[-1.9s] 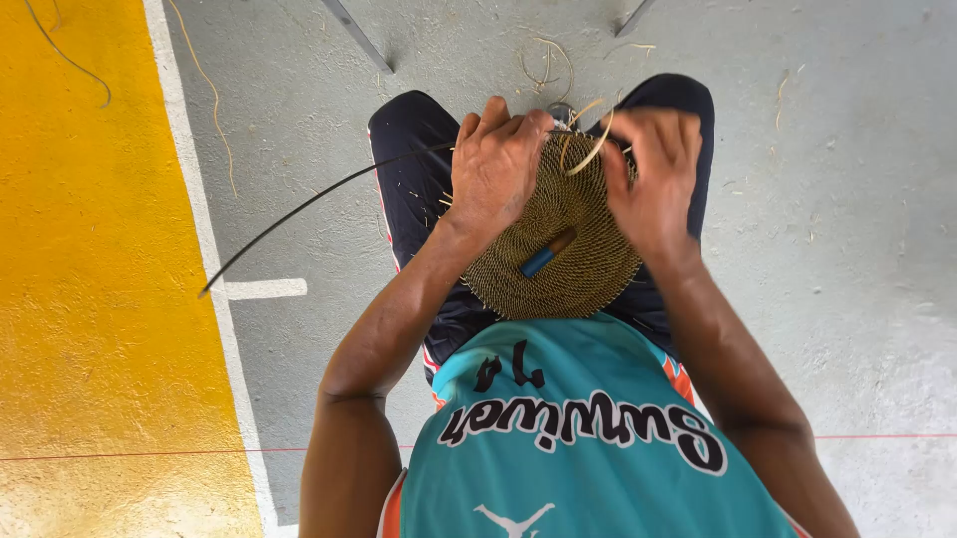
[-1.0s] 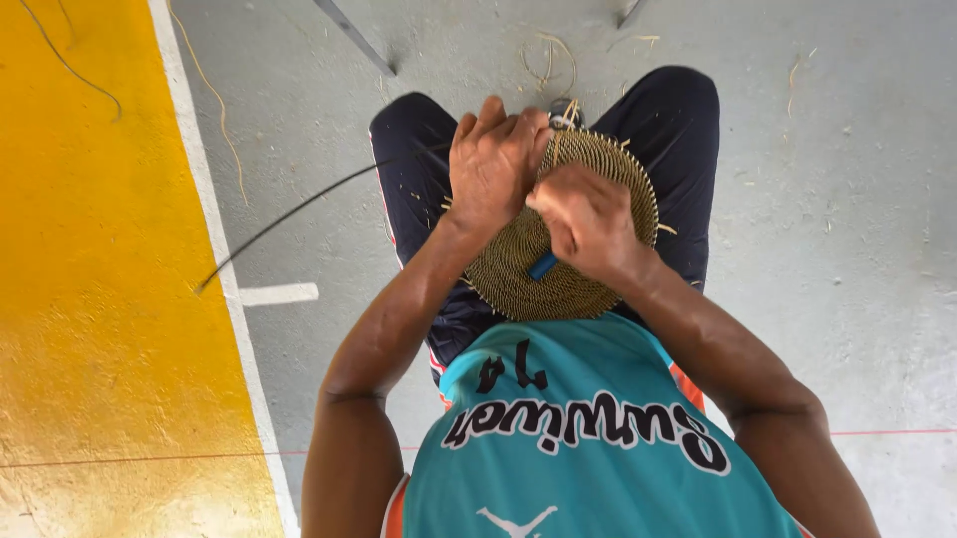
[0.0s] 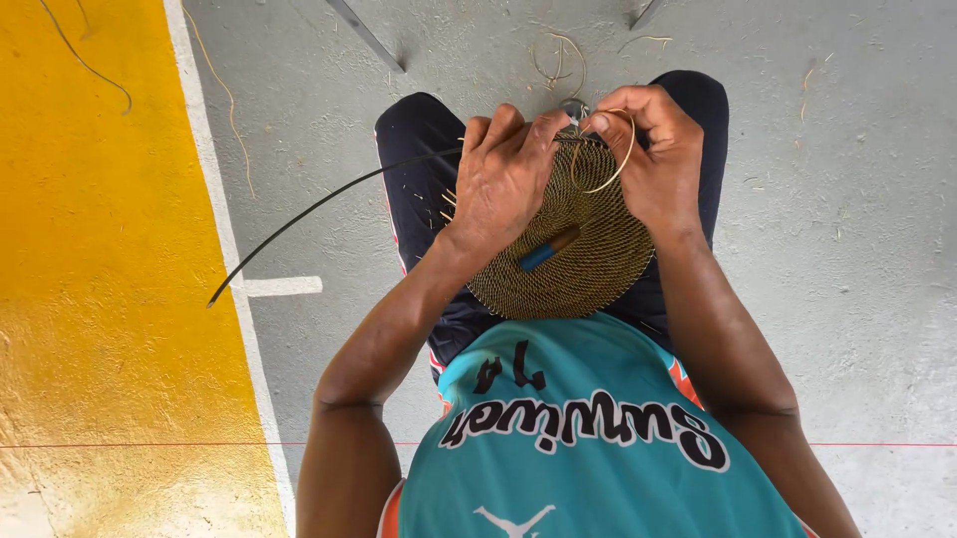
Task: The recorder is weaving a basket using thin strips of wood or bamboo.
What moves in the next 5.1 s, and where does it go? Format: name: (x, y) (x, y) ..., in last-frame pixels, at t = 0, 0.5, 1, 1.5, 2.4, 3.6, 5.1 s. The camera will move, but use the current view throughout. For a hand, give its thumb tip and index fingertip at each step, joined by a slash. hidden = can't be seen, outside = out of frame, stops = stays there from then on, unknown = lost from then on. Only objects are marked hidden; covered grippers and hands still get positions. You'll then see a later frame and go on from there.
thin pale weaving strip: (621, 164) (616, 171) (617, 163) (594, 127) (564, 146) (621, 164) (610, 86)
right hand: (594, 116)/(604, 101) (584, 127)/(588, 120) (580, 131)/(581, 130) (557, 178)/(563, 164) (559, 180)/(550, 175) (598, 117)/(607, 110) (576, 146)/(582, 143)

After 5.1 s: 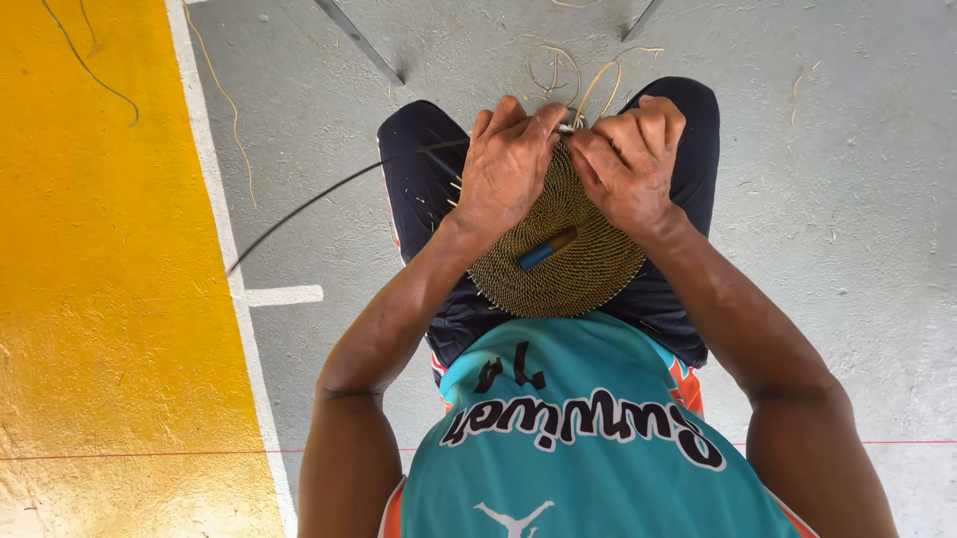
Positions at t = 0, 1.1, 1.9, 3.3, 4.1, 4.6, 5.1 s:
thin pale weaving strip: (601, 82) (560, 176) (566, 216) (645, 119) (640, 154) stops
long thin black strip: (332, 188) (325, 172) (344, 222) (367, 213) stops
left hand: (554, 139)/(561, 109) (557, 136)/(539, 131) (567, 160)/(523, 134) (571, 145)/(562, 138) stops
right hand: (570, 142)/(576, 139) (537, 264)/(533, 246) (595, 166)/(603, 155) (677, 82)/(679, 56) (624, 125)/(629, 120) stops

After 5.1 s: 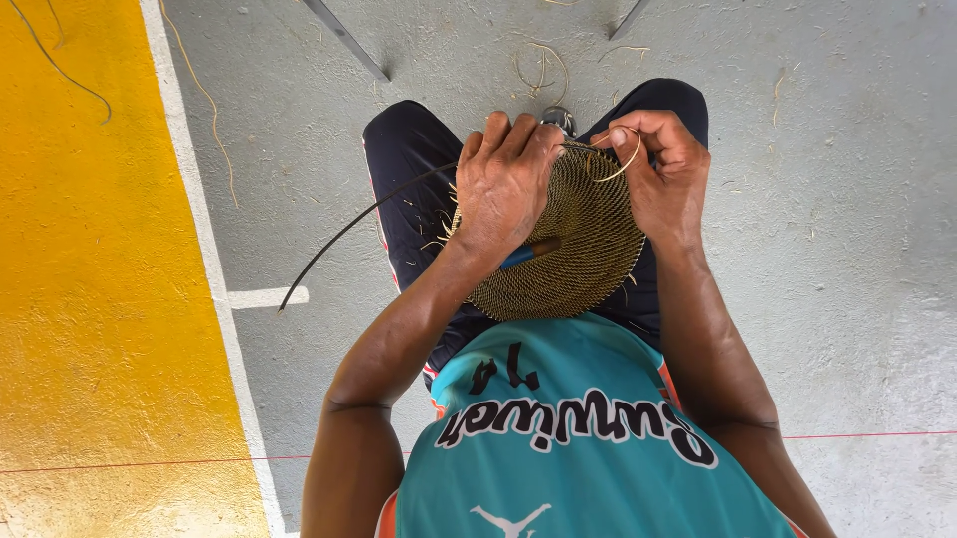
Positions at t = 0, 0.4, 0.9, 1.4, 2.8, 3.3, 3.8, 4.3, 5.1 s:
blue-handled awl: (531, 253) (531, 253) (531, 253) (531, 253) (531, 253) (531, 253) (531, 253) (531, 253) (662, 103)
thin pale weaving strip: (631, 158) (612, 156) (557, 96) (577, 159) (603, 161) (606, 160) (606, 158) (557, 226) (557, 226)
long thin black strip: (354, 221) (351, 210) (341, 199) (338, 202) (347, 212) (349, 212) (349, 210) (331, 177) (338, 216)
left hand: (565, 150)/(552, 137) (557, 143)/(552, 135) (552, 147)/(555, 138) (569, 152)/(550, 142) (543, 153)/(553, 129) (540, 156)/(554, 132) (543, 156)/(554, 132) (530, 114)/(538, 98) (542, 175)/(555, 152)
right hand: (615, 131)/(616, 126) (586, 140)/(581, 131) (571, 162)/(575, 156) (568, 214)/(564, 216) (590, 131)/(592, 128) (592, 129)/(595, 124) (594, 129)/(595, 125) (602, 117)/(618, 100) (639, 117)/(643, 96)

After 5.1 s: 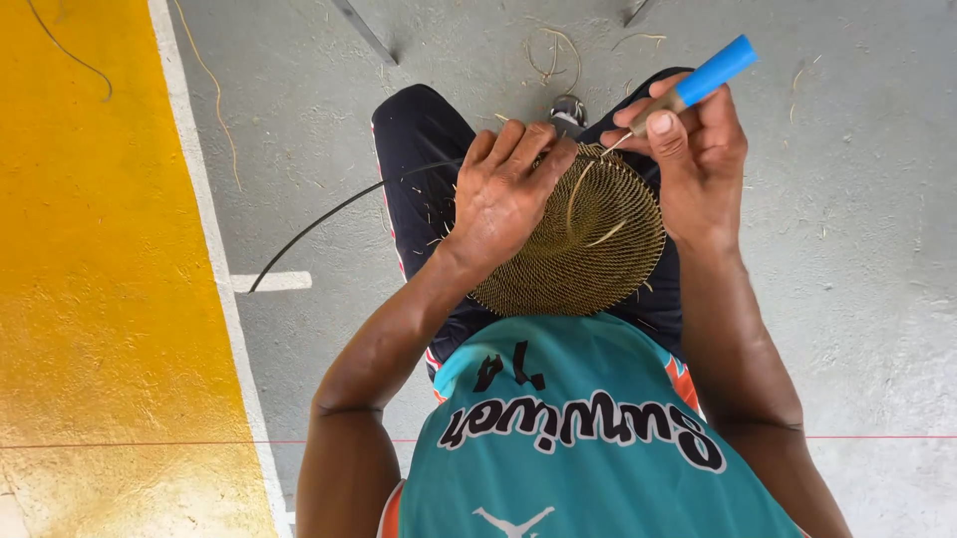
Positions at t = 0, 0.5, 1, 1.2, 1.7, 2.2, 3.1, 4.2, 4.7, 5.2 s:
blue-handled awl: (685, 94) (683, 102) (666, 97) (653, 86) (642, 89) (658, 88) (655, 86) (527, 252) stops
thin pale weaving strip: (571, 209) (571, 209) (571, 209) (571, 209) (571, 209) (571, 209) (571, 209) (573, 192) (648, 146) (602, 146)
long thin black strip: (344, 205) (351, 207) (348, 208) (347, 206) (352, 201) (356, 197) (356, 194) (339, 180) (347, 199) (348, 207)
left hand: (554, 167)/(568, 144) (566, 170)/(571, 152) (564, 173)/(573, 155) (565, 175)/(576, 152) (568, 169)/(574, 147) (572, 169)/(577, 142) (560, 167)/(577, 133) (552, 135)/(562, 123) (561, 144)/(562, 130) (546, 145)/(566, 124)
right hand: (657, 110)/(660, 88) (646, 115)/(658, 106) (622, 112)/(653, 98) (616, 104)/(641, 92) (597, 113)/(637, 107) (622, 100)/(648, 102) (621, 100)/(639, 102) (570, 182)/(589, 153) (627, 157)/(642, 151) (599, 116)/(603, 103)

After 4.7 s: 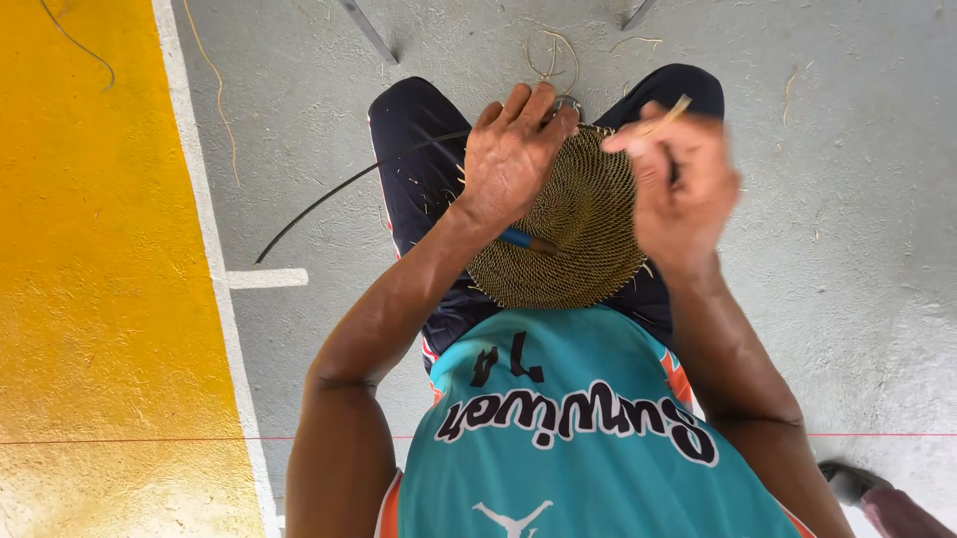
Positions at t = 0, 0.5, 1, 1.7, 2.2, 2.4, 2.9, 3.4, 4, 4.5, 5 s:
thin pale weaving strip: (655, 123) (607, 129) (611, 132) (602, 129) (592, 129) (598, 106) (580, 89) (579, 82) (578, 84) (590, 84) (568, 165)
long thin black strip: (348, 181) (349, 190) (352, 188) (351, 182) (349, 181) (345, 178) (342, 168) (346, 162) (349, 169) (351, 175) (349, 182)
left hand: (564, 131)/(566, 116) (550, 132)/(570, 111) (570, 132)/(560, 108) (552, 134)/(566, 108) (565, 123)/(565, 113) (560, 125)/(566, 113) (559, 129)/(583, 108) (566, 140)/(577, 97) (556, 124)/(572, 91) (560, 128)/(584, 91) (557, 118)/(571, 75)
right hand: (632, 139)/(647, 132) (604, 102)/(608, 88) (601, 103)/(611, 98) (587, 106)/(586, 110) (591, 142)/(597, 122) (591, 116)/(598, 112) (596, 121)/(603, 110) (549, 189)/(544, 194) (551, 191)/(549, 194) (579, 149)/(574, 144) (557, 225)/(549, 219)

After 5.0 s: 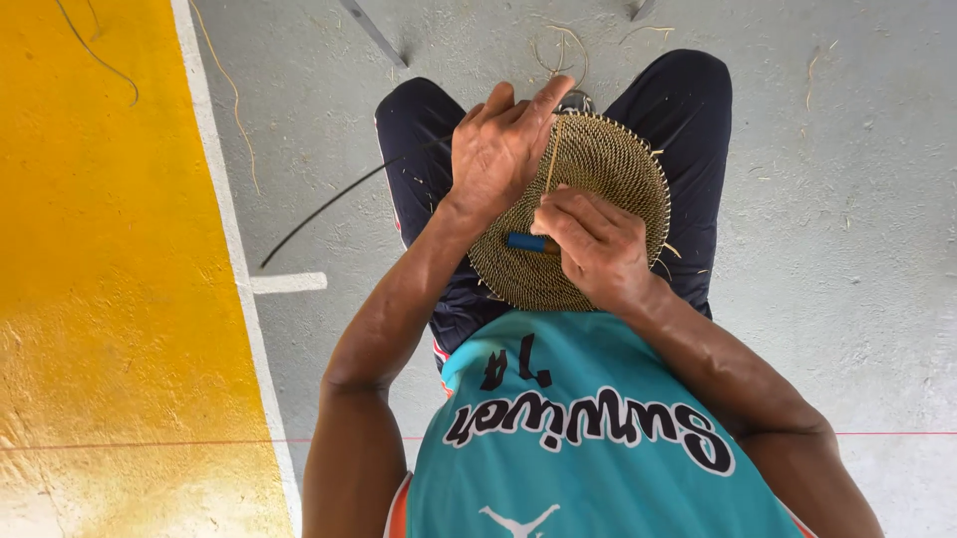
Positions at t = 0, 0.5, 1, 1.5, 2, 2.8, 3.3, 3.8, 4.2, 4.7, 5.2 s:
round woven basket: (568, 212) (548, 210) (552, 215) (554, 212) (549, 213) (556, 216) (555, 214) (553, 217) (548, 216) (554, 217) (559, 221)
thin pale weaving strip: (553, 161) (561, 171) (561, 171) (561, 171) (634, 77) (608, 116) (596, 124) (582, 130) (580, 117) (561, 146) (582, 112)
long thin black strip: (348, 188) (302, 142) (344, 220) (358, 249) (362, 198) (364, 196) (364, 197) (355, 189) (358, 191) (352, 198) (357, 202)
left hand: (551, 115)/(561, 72) (539, 112)/(574, 65) (538, 145)/(509, 125) (552, 141)/(521, 121) (559, 119)/(548, 117) (573, 135)/(553, 118) (571, 132)/(551, 118) (545, 131)/(572, 108) (544, 135)/(572, 106) (565, 134)/(548, 116) (577, 138)/(552, 123)
right hand: (551, 222)/(543, 216) (603, 127)/(621, 101) (592, 137)/(601, 127) (594, 135)/(606, 129) (603, 109)/(610, 109) (621, 99)/(628, 88) (603, 112)/(603, 105) (582, 129)/(580, 111) (565, 152)/(566, 131) (572, 188)/(566, 188) (601, 72)/(614, 66)

